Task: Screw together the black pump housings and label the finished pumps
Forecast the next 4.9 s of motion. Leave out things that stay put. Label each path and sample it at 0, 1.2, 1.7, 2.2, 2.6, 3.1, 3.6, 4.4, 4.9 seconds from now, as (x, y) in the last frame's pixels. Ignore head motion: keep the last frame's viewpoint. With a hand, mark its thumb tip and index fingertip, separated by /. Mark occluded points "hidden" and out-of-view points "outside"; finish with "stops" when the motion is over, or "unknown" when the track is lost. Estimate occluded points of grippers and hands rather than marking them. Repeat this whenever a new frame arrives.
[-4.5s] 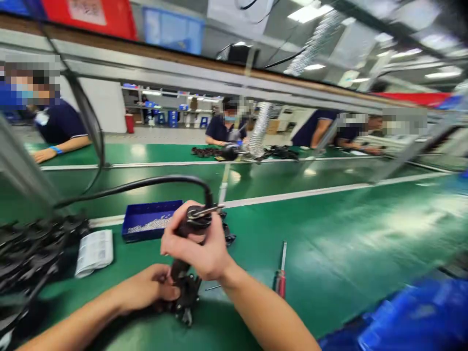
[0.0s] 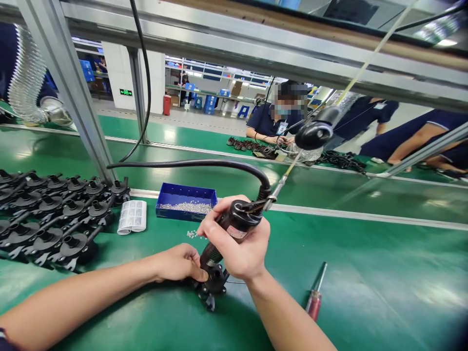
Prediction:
black electric screwdriver: (228, 232) (237, 225) (225, 234) (226, 238) (225, 243) (238, 235) (223, 232) (220, 227) (224, 231)
black pump housing: hidden (194, 256) (173, 256) (173, 260) (174, 265) (175, 266) (183, 281) (190, 268) (192, 274)
right hand: (205, 222)/(217, 214) (227, 212)/(239, 211) (223, 219)/(232, 214) (220, 227)/(229, 222) (217, 226)/(226, 223) (224, 218)/(237, 215) (204, 220)/(216, 218) (238, 242)/(207, 214) (198, 229)/(209, 222)

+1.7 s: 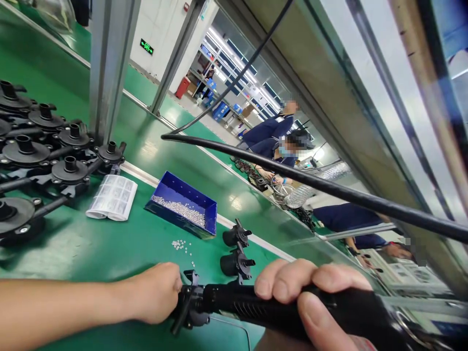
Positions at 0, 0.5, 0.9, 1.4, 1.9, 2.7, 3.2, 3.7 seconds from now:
black electric screwdriver: (303, 311) (316, 327) (307, 332) (327, 324) (278, 293) (322, 312) (304, 306) (371, 348)
black pump housing: (190, 306) (196, 321) (199, 336) outside outside hidden hidden hidden
left hand: (167, 297)/(174, 296) (177, 294)/(175, 297) (190, 309)/(182, 291) (197, 323)/(178, 292) (180, 331)/(170, 300) (203, 328)/(173, 309) unknown
right hand: (304, 284)/(322, 282) (301, 300)/(318, 297) (291, 292)/(307, 293) (301, 281)/(324, 285) (256, 265)/(263, 261) outside/(289, 270) (257, 284)/(282, 281) (330, 315)/(343, 306)

